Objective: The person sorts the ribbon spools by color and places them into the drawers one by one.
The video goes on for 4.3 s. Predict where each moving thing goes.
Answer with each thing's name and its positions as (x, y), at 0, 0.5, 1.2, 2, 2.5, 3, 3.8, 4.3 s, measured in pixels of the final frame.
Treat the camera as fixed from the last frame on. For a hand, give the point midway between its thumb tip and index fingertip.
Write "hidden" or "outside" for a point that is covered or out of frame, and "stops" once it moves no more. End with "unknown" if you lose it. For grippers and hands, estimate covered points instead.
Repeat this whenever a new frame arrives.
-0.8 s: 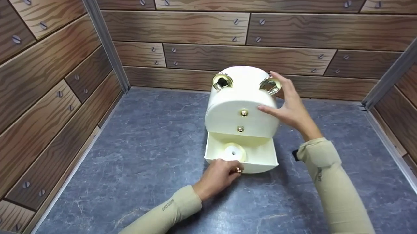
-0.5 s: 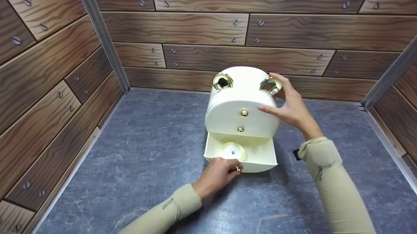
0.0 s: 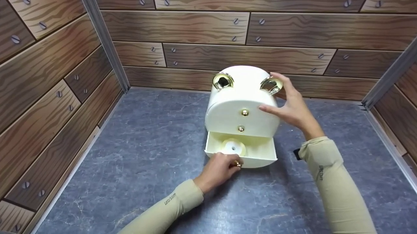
cream drawer with gold knob: (246, 156) (247, 154) (247, 151) (247, 149) (247, 148) (247, 146) stops
left hand: (246, 168) (246, 165) (246, 161) (246, 157) (247, 155) (246, 153) (246, 150) (246, 149)

